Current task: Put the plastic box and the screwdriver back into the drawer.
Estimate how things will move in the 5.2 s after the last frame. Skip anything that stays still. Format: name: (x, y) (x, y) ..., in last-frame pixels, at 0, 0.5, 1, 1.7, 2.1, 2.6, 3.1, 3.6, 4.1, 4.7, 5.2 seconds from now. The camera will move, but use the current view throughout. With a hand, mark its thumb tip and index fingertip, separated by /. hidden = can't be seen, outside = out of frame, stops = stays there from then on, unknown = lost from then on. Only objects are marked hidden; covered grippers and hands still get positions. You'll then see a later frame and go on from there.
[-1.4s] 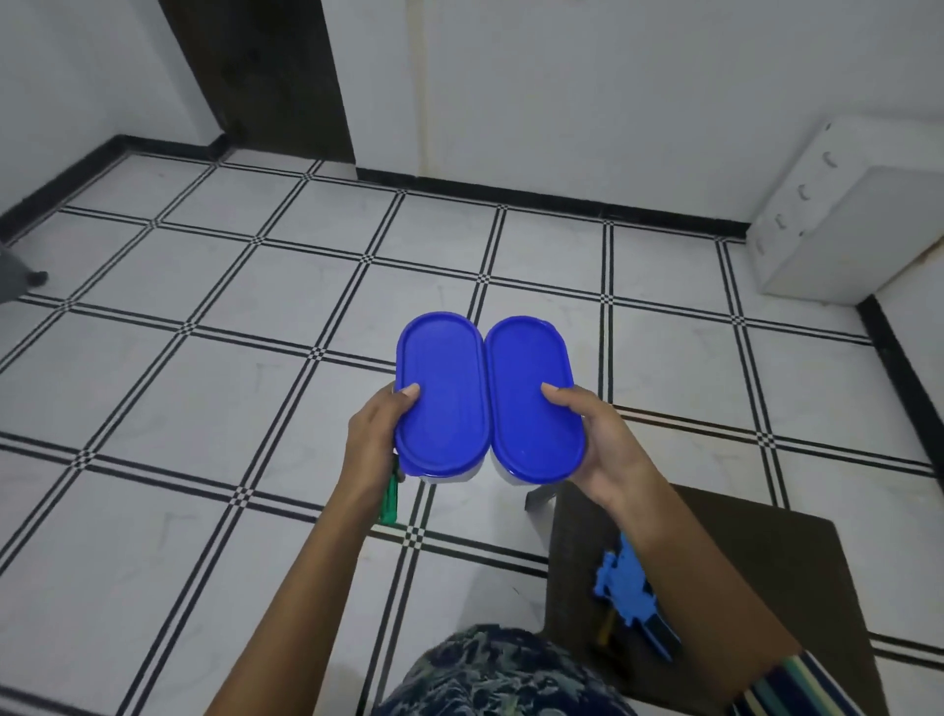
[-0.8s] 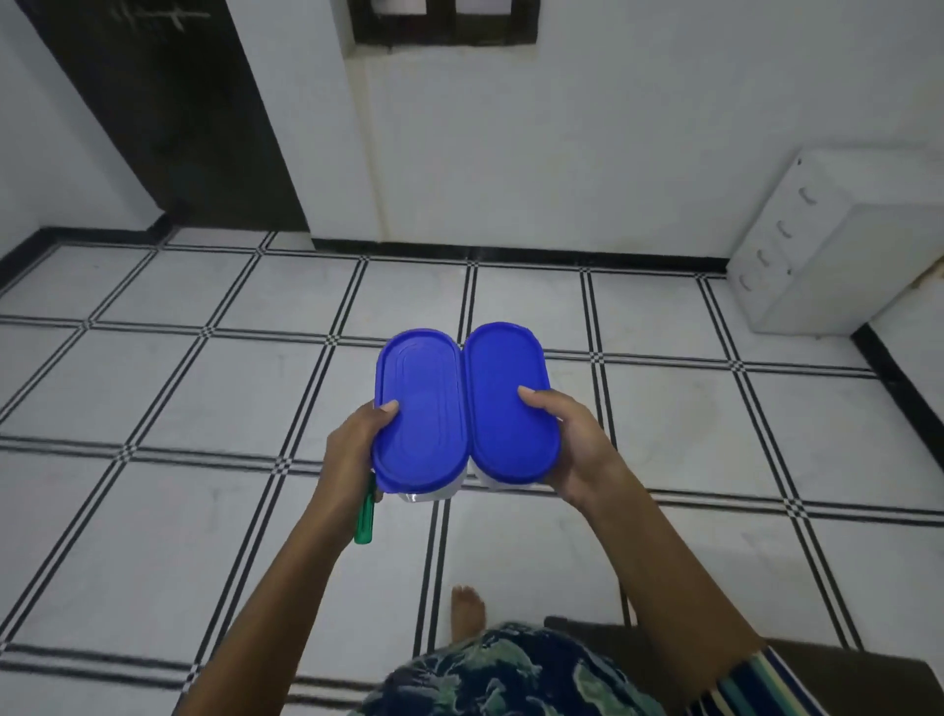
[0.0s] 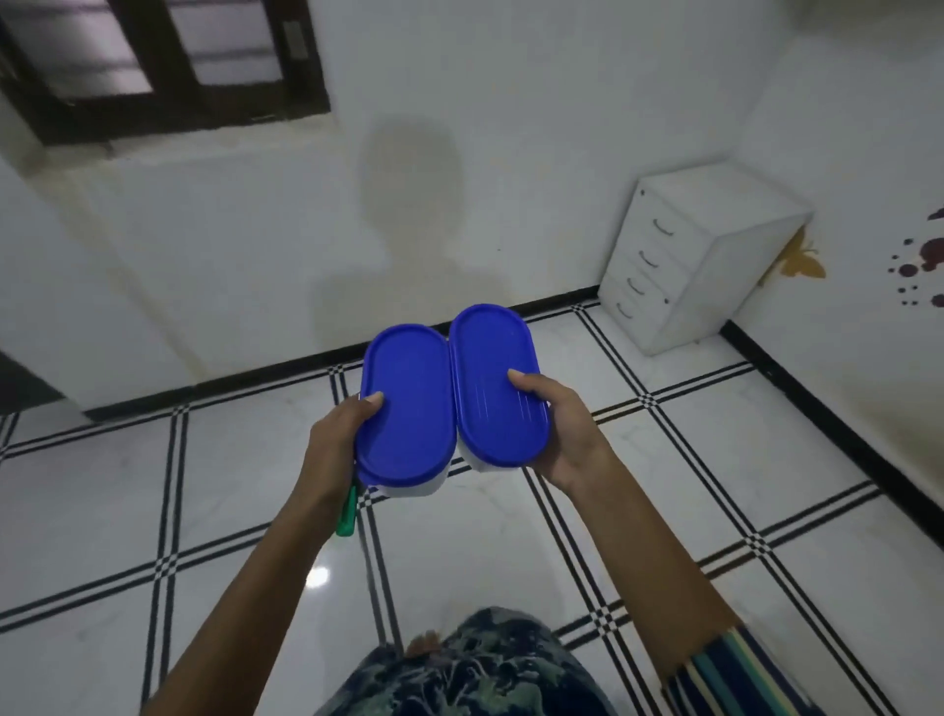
oval plastic box with blue lid: (406, 407) (510, 190) (581, 123) (636, 100) (654, 127) (633, 192) (635, 189) (635, 188) (631, 169) (644, 186) (656, 203)
oval plastic box with blue lid: (499, 387) (560, 217) (617, 159) (662, 137) (673, 163) (659, 212) (647, 233) (637, 237) (635, 211) (659, 226) (664, 237)
green-handled screwdriver: (348, 508) (490, 186) (568, 105) (622, 75) (651, 96) (639, 170) (642, 169) (641, 167) (642, 147) (639, 159) (645, 178)
white drawer with metal handle: (664, 227) (664, 227) (664, 227) (664, 227) (664, 227) (664, 227) (658, 229) (651, 229) (645, 207) (640, 200) (640, 200)
left hand: (385, 394)/(392, 401) (495, 199)/(496, 212) (567, 133)/(567, 147) (622, 116)/(627, 118) (639, 139)/(644, 140) (618, 198)/(621, 199) (620, 198)/(624, 196) (620, 197)/(624, 196) (627, 165)/(614, 185) (637, 196)/(630, 196) (652, 214)/(647, 216)
right hand: (506, 376)/(495, 373) (567, 206)/(559, 217) (624, 149)/(618, 160) (667, 127)/(662, 143) (679, 153)/(676, 174) (664, 204)/(670, 220) (641, 231)/(665, 227) (632, 232)/(651, 235) (637, 206)/(637, 216) (666, 223)/(659, 230) (675, 234)/(671, 243)

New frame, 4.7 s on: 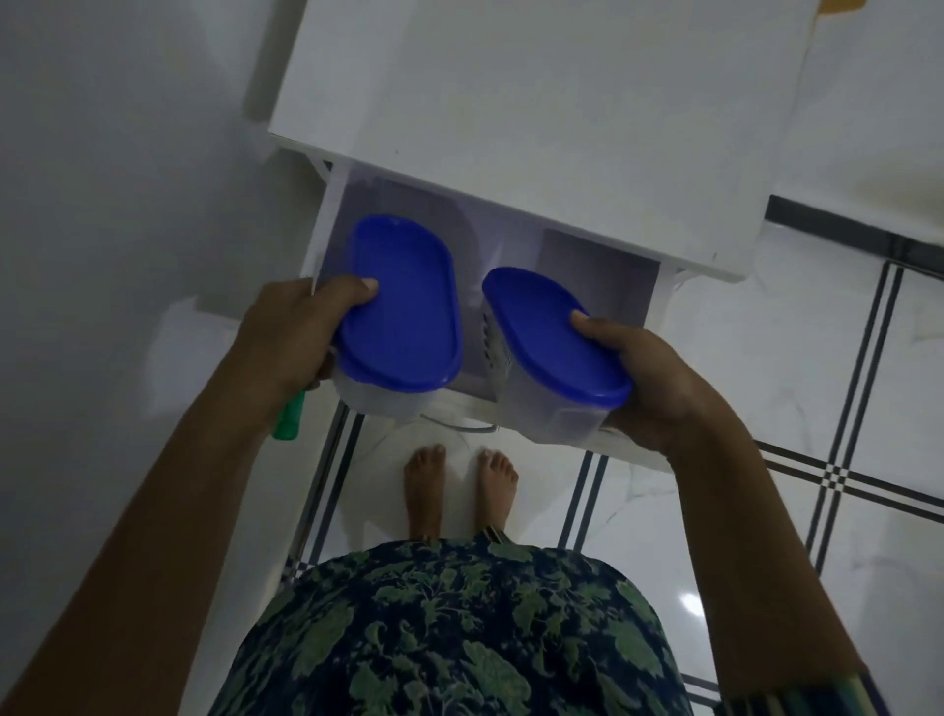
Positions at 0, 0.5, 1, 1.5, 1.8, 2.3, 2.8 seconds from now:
oval plastic box with blue lid: (398, 310) (478, 276) (454, 279) (454, 279) (454, 279) (454, 279) hidden
oval plastic box with blue lid: (553, 347) (558, 316) (555, 323) (560, 307) (560, 307) (560, 307) hidden
green-handled screwdriver: (291, 410) (388, 331) (378, 337) (417, 235) (417, 235) hidden hidden
white drawer with metal handle: (465, 413) (465, 413) (465, 413) (465, 413) (461, 397) (491, 274) (506, 226)
left hand: (372, 278)/(358, 314) (458, 258)/(451, 281) (392, 242)/(407, 278) (391, 274)/(389, 247) (444, 331)/(426, 272) (497, 232)/(471, 145) (502, 239)/(482, 140)
right hand: (566, 325)/(549, 335) (593, 294)/(578, 298) (575, 330)/(583, 317) (521, 358)/(583, 324) (524, 344)/(595, 299) (506, 252)/(591, 175) (530, 252)/(584, 175)

